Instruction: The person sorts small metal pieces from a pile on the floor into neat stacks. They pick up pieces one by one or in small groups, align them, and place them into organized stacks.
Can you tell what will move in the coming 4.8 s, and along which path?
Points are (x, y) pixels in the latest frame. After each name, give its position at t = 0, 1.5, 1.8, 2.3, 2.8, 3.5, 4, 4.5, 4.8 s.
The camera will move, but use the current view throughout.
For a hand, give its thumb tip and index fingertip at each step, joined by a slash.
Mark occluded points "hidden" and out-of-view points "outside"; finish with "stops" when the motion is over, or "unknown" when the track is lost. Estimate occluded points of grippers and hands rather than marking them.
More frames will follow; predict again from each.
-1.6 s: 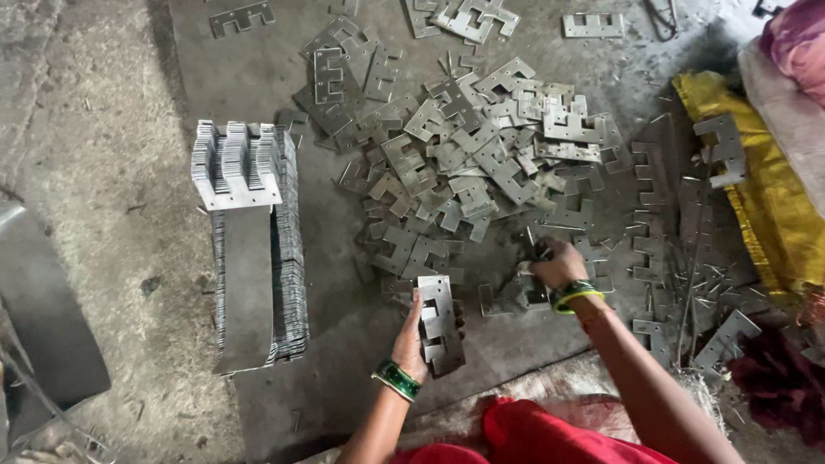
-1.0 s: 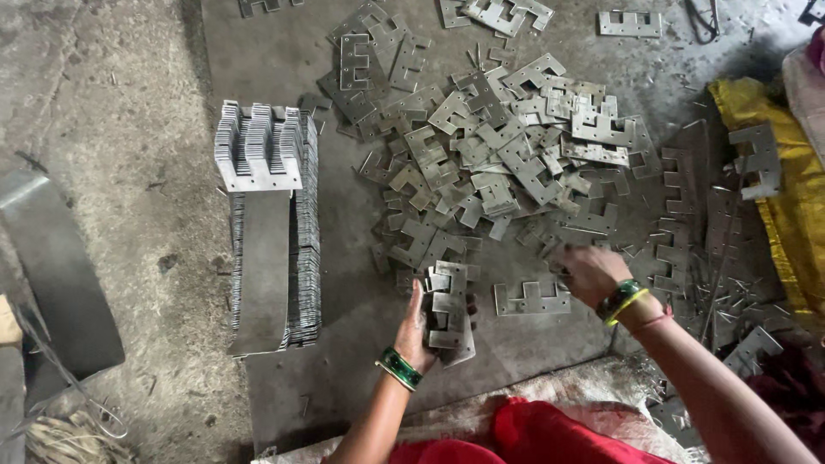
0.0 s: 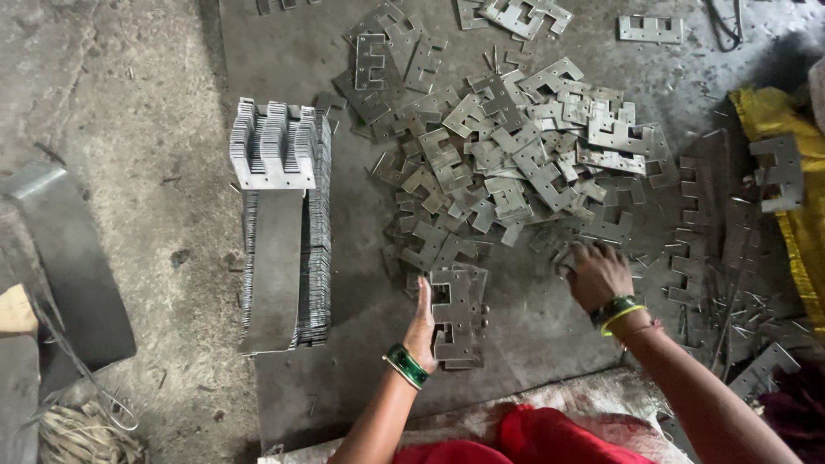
bundle of E-shaped metal plates: (459, 316) (452, 311) (448, 316) (445, 315) (433, 330) (431, 337) (431, 333) (423, 301) (419, 315)
E-shaped metal plate: hidden (507, 197) (507, 200) (487, 246) (433, 328) hidden hidden hidden hidden
left hand: (418, 284)/(453, 283) (436, 290)/(450, 287) (433, 290)/(454, 294) (416, 287)/(443, 289) (410, 307)/(421, 313) (407, 316)/(424, 312) (420, 308)/(416, 316) (403, 292)/(416, 283) (406, 298)/(416, 289)
right hand: (566, 274)/(570, 254) (555, 263)/(547, 236) (517, 229)/(518, 197) (511, 250)/(494, 223) (501, 151)/(483, 133) (508, 231)/(491, 211) (530, 144)/(539, 137) (499, 254)/(491, 215) (513, 230)/(493, 207)

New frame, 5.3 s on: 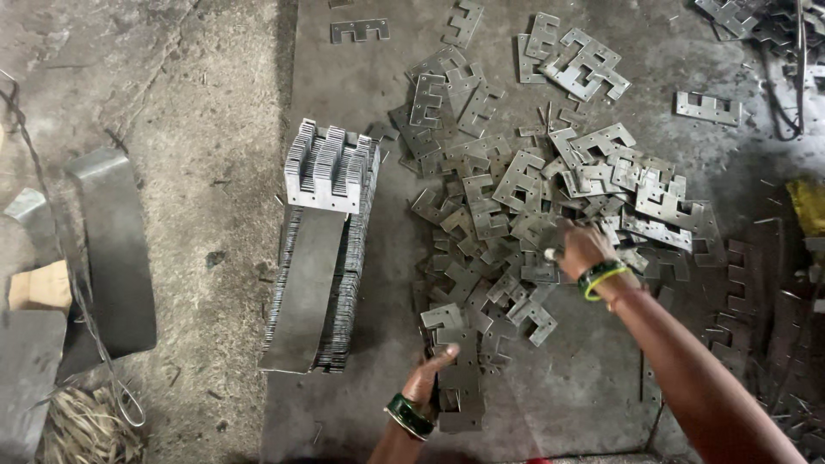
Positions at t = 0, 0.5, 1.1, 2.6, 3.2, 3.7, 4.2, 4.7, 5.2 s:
bundle of E-shaped metal plates: (455, 369) (455, 366) (456, 368) (456, 365) (449, 351) (434, 361) (437, 352) (423, 344) (409, 328)
left hand: (451, 343)/(461, 340) (415, 325)/(448, 318) (425, 333)/(449, 326) (426, 339)/(452, 330) (400, 331)/(440, 321) (395, 345)/(422, 334) (387, 325)/(415, 317) (395, 331)/(418, 321) (402, 320)/(399, 294)
right hand: (556, 255)/(560, 226) (538, 293)/(541, 263) (556, 317)/(567, 296) (537, 270)/(565, 266) (509, 283)/(512, 264) (477, 229)/(494, 214) (490, 281)/(477, 258) (499, 245)/(505, 235) (435, 300)/(428, 254)

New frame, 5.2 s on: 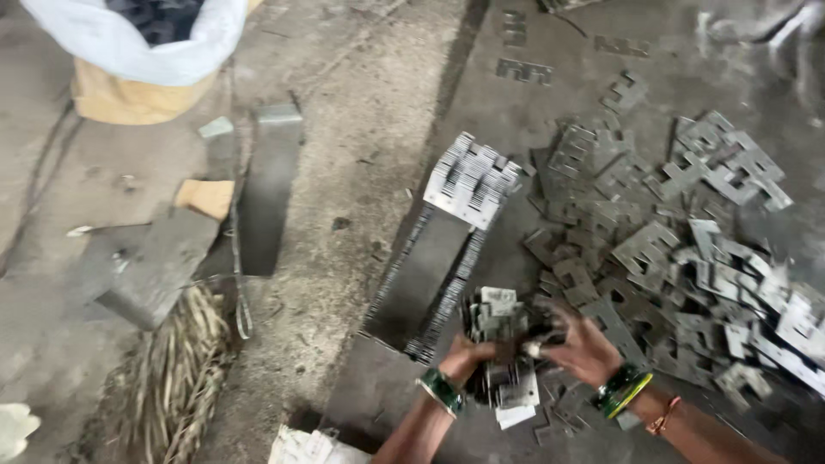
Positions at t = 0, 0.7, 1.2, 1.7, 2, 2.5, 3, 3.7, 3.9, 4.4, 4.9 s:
bundle of E-shaped metal plates: (503, 354) (422, 286) (417, 256) (423, 261) (412, 263) (413, 260) (412, 259) (417, 257) (419, 258) (417, 255) (411, 254)
left hand: (504, 344)/(501, 320) (436, 279)/(418, 261) (363, 217)/(369, 219) (381, 227)/(383, 221) (414, 262)/(397, 257) (392, 256)/(380, 260) (367, 249)/(348, 260) (401, 264)/(396, 261) (399, 274)/(394, 263) (398, 271)/(392, 260) (386, 281)/(378, 275)
right hand: (538, 338)/(540, 293) (443, 299)/(457, 253) (410, 284)/(447, 230) (414, 281)/(430, 239) (423, 283)/(428, 239) (417, 283)/(425, 239) stops

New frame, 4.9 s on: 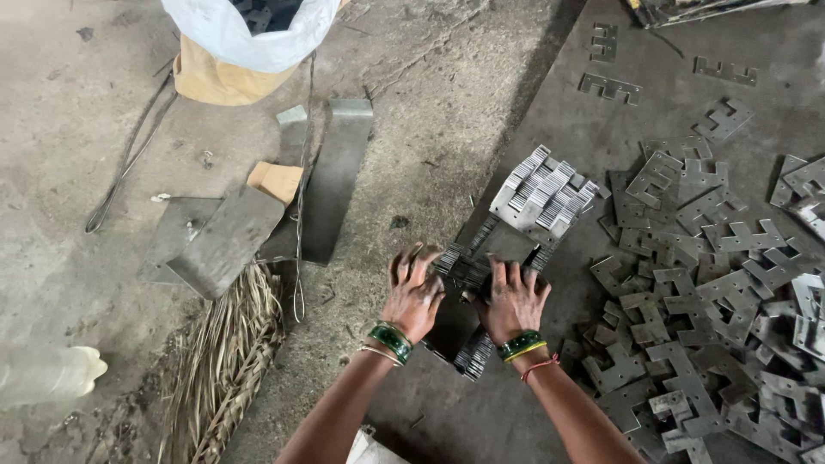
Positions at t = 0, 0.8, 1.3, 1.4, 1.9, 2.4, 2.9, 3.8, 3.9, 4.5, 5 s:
bundle of E-shaped metal plates: (473, 272) (476, 273) (484, 272) (491, 257) (537, 204) (545, 205) (538, 205) (552, 209) stops
upright stack of E-shaped metal plates: (544, 195) (544, 195) (544, 195) (544, 195) (550, 174) (564, 172) (557, 174) (575, 180) stops
bundle of E-shaped metal plates: hidden hidden hidden hidden hidden hidden hidden (625, 360) (623, 361) (599, 377) (608, 444)
left hand: (446, 295)/(439, 288) (411, 277)/(416, 266) (467, 252)/(447, 233) (473, 292)/(447, 271) (475, 351)/(453, 326) (514, 156)/(511, 157) (529, 141)/(521, 148) (614, 380)/(587, 355) (613, 372)/(584, 360) (580, 407)/(575, 406) (591, 428)/(592, 409)
right hand: (474, 299)/(494, 255) (475, 298)/(496, 255) (476, 293)/(504, 251) (482, 283)/(510, 242) (515, 228)/(551, 184) (524, 243)/(594, 198) (529, 243)/(576, 193) (707, 461)/(736, 446) outside/(740, 446) outside outside/(641, 447)

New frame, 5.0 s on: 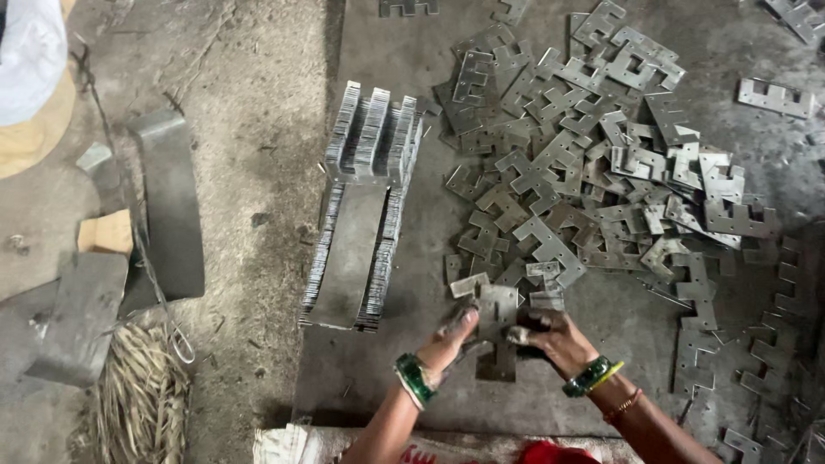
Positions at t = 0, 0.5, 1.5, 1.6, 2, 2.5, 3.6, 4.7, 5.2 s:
bundle of E-shaped metal plates: (492, 330) (467, 343) (461, 327) (456, 325) (450, 324) (455, 330) (463, 331) (501, 351) (487, 350)
E-shaped metal plate: hidden hidden hidden hidden (637, 415) (637, 415) (637, 415) (644, 399) (560, 366)
left hand: (474, 326)/(474, 308) (454, 304)/(476, 313) (447, 302)/(457, 300) (441, 306)/(463, 308) (420, 301)/(427, 289) (418, 301)/(450, 301) (439, 298)/(474, 305) (471, 305)/(523, 325) (475, 324)/(493, 334)
right hand: (526, 335)/(517, 319) (521, 376)/(497, 349) (551, 307)/(564, 275) (555, 305)/(567, 273) (537, 303)/(504, 283) (536, 325)/(545, 301) (562, 331)/(535, 313) (628, 413)/(650, 403) (578, 348)/(581, 322)

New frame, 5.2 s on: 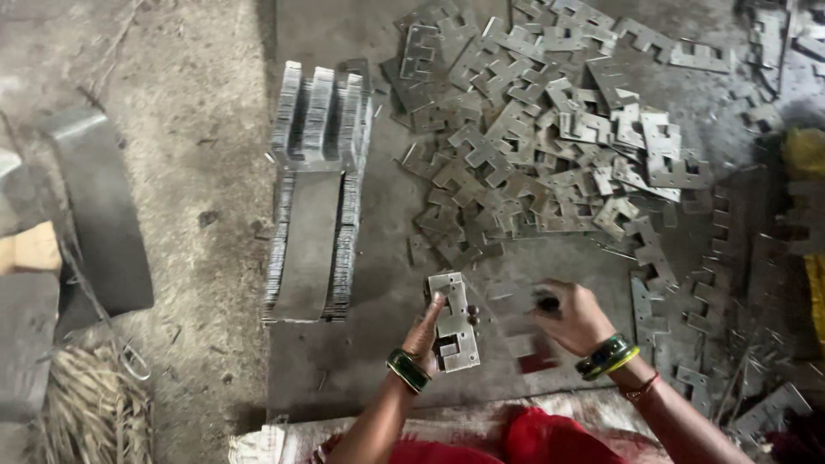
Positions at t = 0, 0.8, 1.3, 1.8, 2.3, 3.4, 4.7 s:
bundle of E-shaped metal plates: (452, 321) (423, 321) (432, 327) (435, 328) (423, 326) (420, 311) (424, 291)
E-shaped metal plate: (520, 327) (424, 322) hidden hidden hidden hidden hidden
E-shaped metal plate: hidden (519, 263) (519, 263) (517, 260) (424, 328) hidden hidden
left hand: (438, 297)/(458, 305) (389, 288)/(420, 291) (404, 298)/(422, 292) (396, 296)/(409, 291) (392, 291)/(425, 291) (394, 289)/(399, 292) (383, 263)/(408, 256)
right hand: (537, 308)/(538, 283) (522, 320)/(517, 298) (503, 308)/(502, 273) (516, 284)/(530, 258) (481, 294)/(484, 277) (465, 198)/(479, 177) (467, 169)/(482, 139)

